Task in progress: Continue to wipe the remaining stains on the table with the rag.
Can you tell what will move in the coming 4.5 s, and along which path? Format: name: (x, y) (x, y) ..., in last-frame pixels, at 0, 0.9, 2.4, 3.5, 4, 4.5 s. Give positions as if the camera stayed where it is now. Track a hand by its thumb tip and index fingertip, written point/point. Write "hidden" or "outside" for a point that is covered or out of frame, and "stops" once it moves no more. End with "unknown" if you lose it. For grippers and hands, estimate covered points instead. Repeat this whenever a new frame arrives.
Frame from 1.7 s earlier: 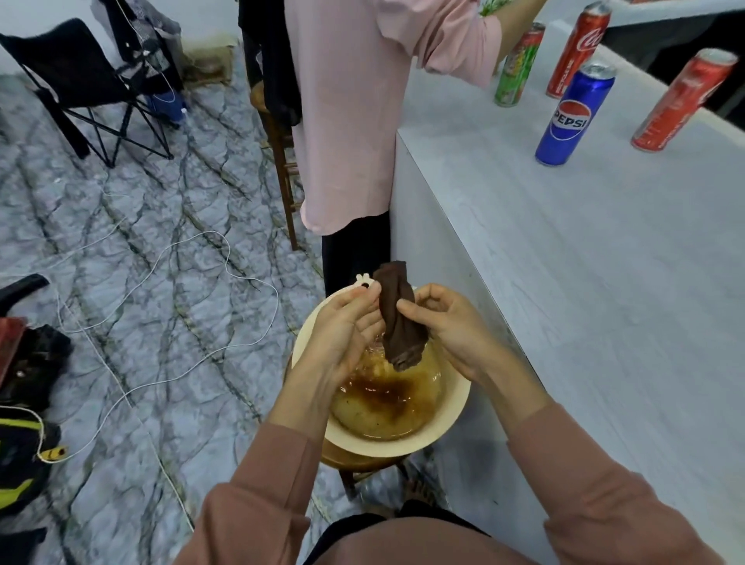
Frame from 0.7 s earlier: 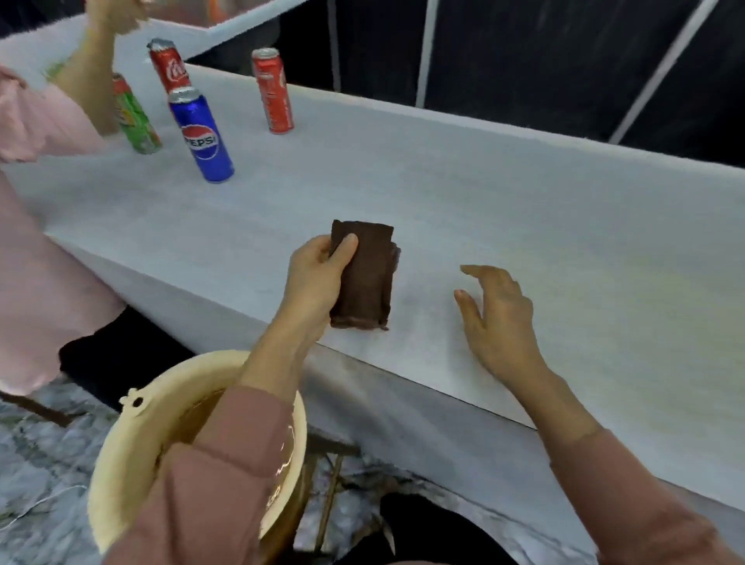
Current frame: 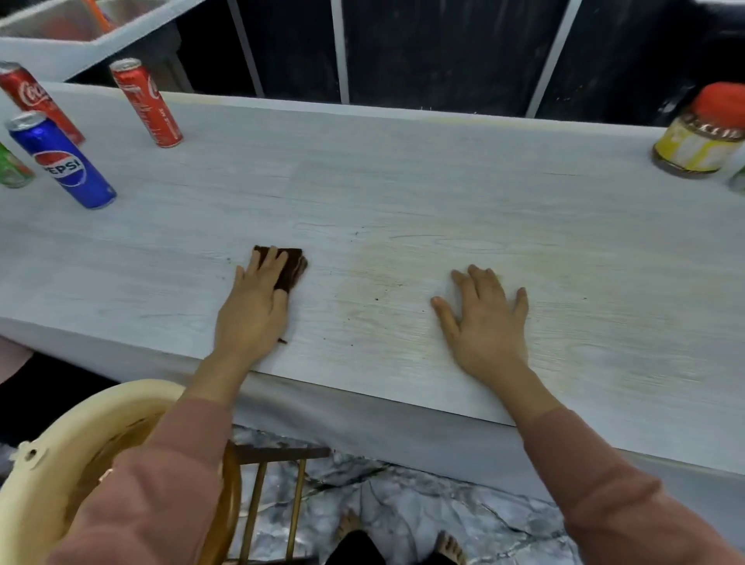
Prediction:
dark brown rag: (279, 274) (390, 317) (423, 218) (486, 320) (412, 316) (578, 353)
left hand: (272, 288)/(276, 250) (404, 338)/(390, 296) (430, 232)/(435, 204) (513, 336)/(492, 295) (438, 320)/(415, 287) (517, 329)/(509, 301)
right hand: (440, 297)/(458, 270) (517, 300)/(522, 276) (479, 238)/(495, 218) (617, 336)/(630, 304) (629, 338)/(635, 309) (567, 346)/(586, 308)

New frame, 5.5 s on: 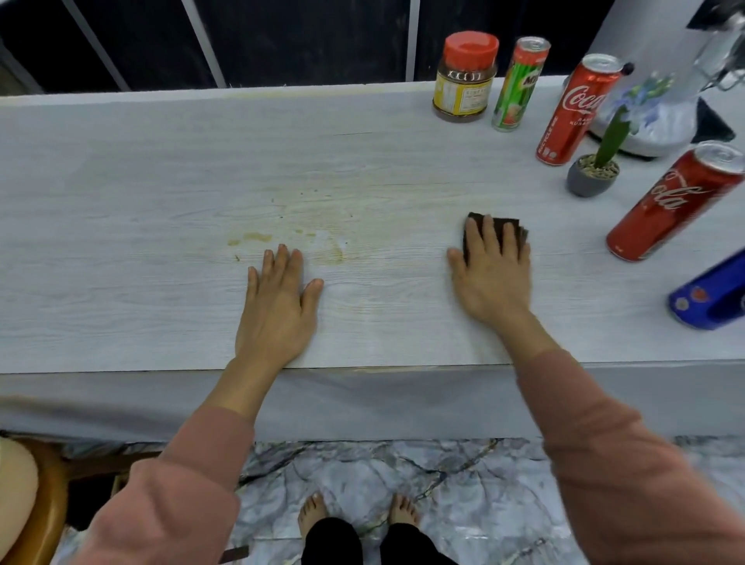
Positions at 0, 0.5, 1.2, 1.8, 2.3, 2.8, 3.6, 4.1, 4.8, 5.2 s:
dark brown rag: (495, 239) (494, 279) (360, 279) (434, 236) (474, 198) (506, 183) (404, 205) (391, 160) (378, 151) (319, 128)
left hand: (314, 278)/(294, 247) (242, 277)/(239, 254) (210, 292)/(214, 270) (323, 230)/(325, 209) (348, 221)/(339, 196) (350, 222)/(343, 196) (342, 202)/(341, 193) (329, 168)/(309, 148) (329, 166)/(309, 145) (276, 167)/(273, 155)
right hand: (456, 249)/(476, 221) (458, 292)/(474, 260) (323, 293)/(348, 261) (397, 242)/(424, 219) (445, 205)/(460, 182) (475, 191)/(490, 170) (389, 217)/(401, 194) (377, 170)/(378, 150) (371, 161)/(365, 143) (308, 138)/(305, 120)

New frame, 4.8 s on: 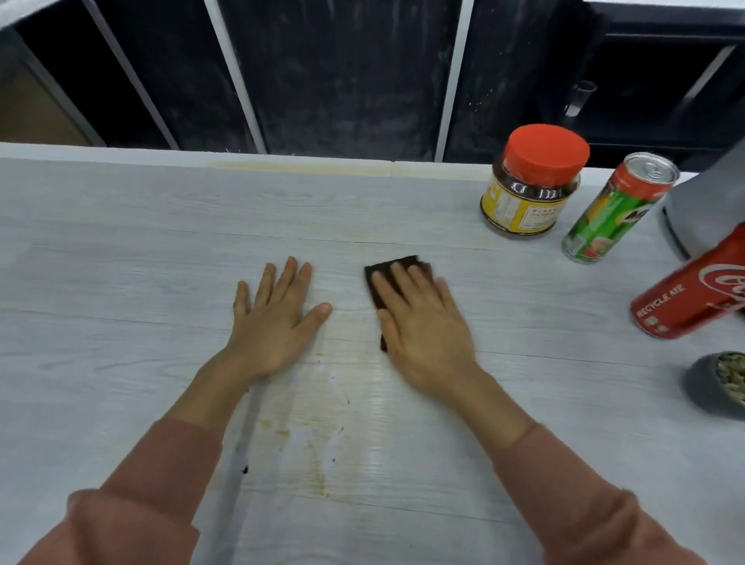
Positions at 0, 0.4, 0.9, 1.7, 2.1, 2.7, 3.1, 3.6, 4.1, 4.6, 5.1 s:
dark brown rag: (398, 289) (323, 235) (301, 255) (399, 492) outside (144, 473) (221, 307) (246, 290) (201, 332) (139, 497) outside
left hand: (326, 303)/(306, 261) (249, 310)/(251, 284) (212, 319)/(225, 299) (135, 401)/(150, 351) (66, 408)/(94, 361) (75, 412)/(92, 361) (80, 411)/(92, 360) outside outside outside outside
right hand: (386, 308)/(381, 271) (306, 250)/(306, 220) (289, 269)/(284, 237) (357, 509)/(397, 448) outside/(96, 532) (109, 510)/(136, 437) (194, 322)/(215, 282) (219, 305)/(238, 268) (179, 348)/(198, 306) (113, 529)/(147, 453) outside

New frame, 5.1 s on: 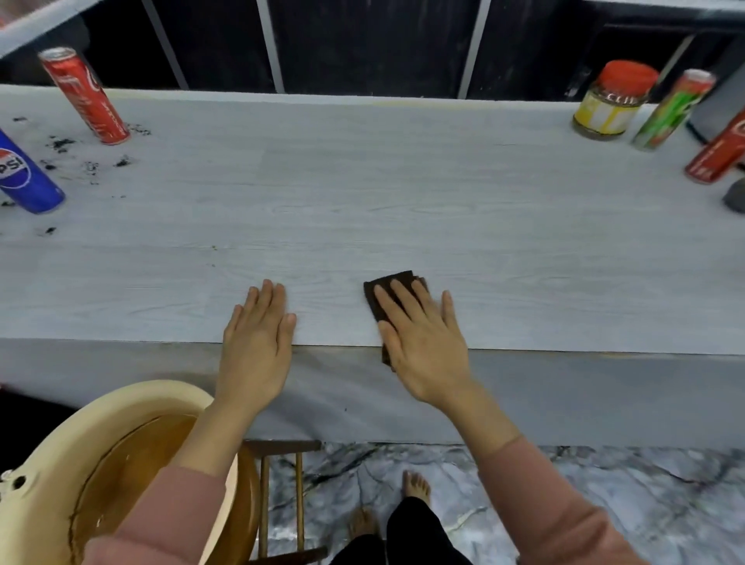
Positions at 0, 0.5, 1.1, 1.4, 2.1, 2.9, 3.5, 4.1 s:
dark brown rag: (396, 305) (260, 299) (286, 270) (254, 276) (390, 235) (295, 187) (282, 170) (306, 279)
left hand: (288, 314)/(277, 282) (167, 318)/(169, 302) (160, 322)/(166, 301) (159, 324)/(166, 303) (289, 256)/(290, 237) (272, 223)/(271, 211) (234, 204)/(237, 197) (284, 282)/(288, 261)
right hand: (389, 320)/(384, 286) (243, 319)/(235, 288) (283, 283)/(271, 257) (241, 293)/(235, 259) (370, 246)/(378, 217) (293, 197)/(279, 181) (274, 180)/(264, 162) (325, 297)/(325, 286)

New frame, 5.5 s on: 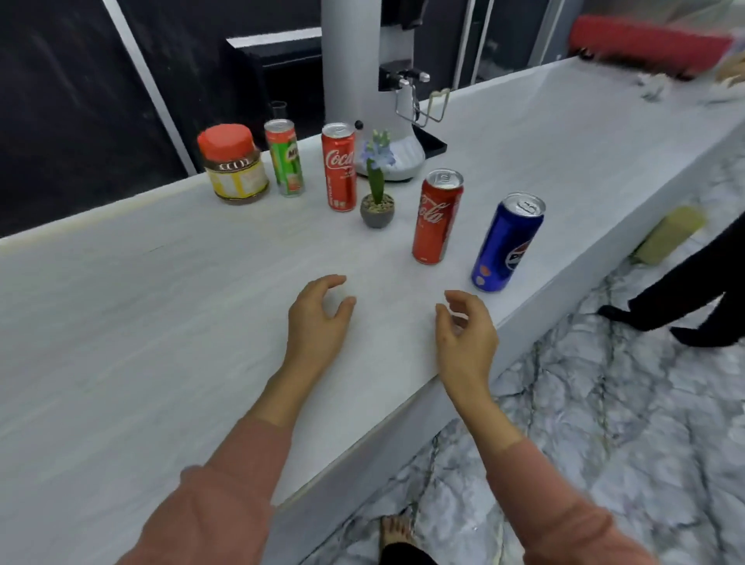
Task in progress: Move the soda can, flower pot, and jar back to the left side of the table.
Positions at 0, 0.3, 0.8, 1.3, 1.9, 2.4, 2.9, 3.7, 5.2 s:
red Coca-Cola can: (436, 217) (436, 217) (429, 215) (126, 226) outside outside outside stops
blue Pepsi can: (508, 242) (508, 242) (498, 239) (224, 223) outside outside outside stops
red Coca-Cola can: (339, 167) (339, 167) (339, 167) (339, 167) (339, 167) (339, 167) (339, 167) (339, 167) outside
small flower pot with blue flower: (377, 204) (377, 204) (377, 204) (377, 204) (377, 204) (377, 204) (377, 204) (377, 204) (92, 220)
left hand: (352, 297)/(347, 277) (448, 255)/(410, 219) (448, 239)/(414, 217) (161, 246)/(115, 233) outside outside outside (342, 213)/(318, 189) (24, 238)/outside
right hand: (444, 307)/(447, 292) (483, 274)/(535, 261) (467, 263)/(501, 245) (199, 261)/(233, 229) outside outside (66, 288)/(81, 262) (371, 223)/(409, 199) (66, 236)/(96, 208)

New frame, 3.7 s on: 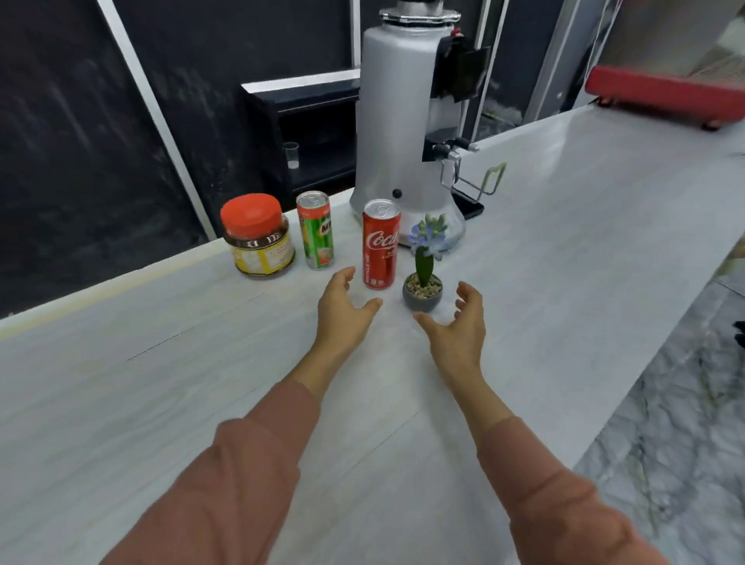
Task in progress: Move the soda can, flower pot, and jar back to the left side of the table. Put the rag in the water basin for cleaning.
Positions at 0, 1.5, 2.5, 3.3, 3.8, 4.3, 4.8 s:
red Coca-Cola can: (381, 243) outside outside stops
small flower pot with blue flower: (423, 285) (89, 309) stops
jar with red lid and yellow label: (258, 235) (258, 235) (258, 235) (178, 244) (179, 252) (179, 252) hidden
green Milo can: (315, 230) (315, 230) (315, 230) (252, 215) (249, 223) (249, 223) hidden
left hand: (381, 299)/(352, 269) (4, 344)/outside (282, 268)/(210, 239) (222, 255)/(143, 239) (211, 283)/(130, 267) outside unknown
right hand: (416, 313)/(458, 284) (57, 334)/(95, 294) (309, 273)/(338, 245) (241, 239)/(258, 218) (244, 255)/(275, 222) (24, 478)/(43, 463) unknown

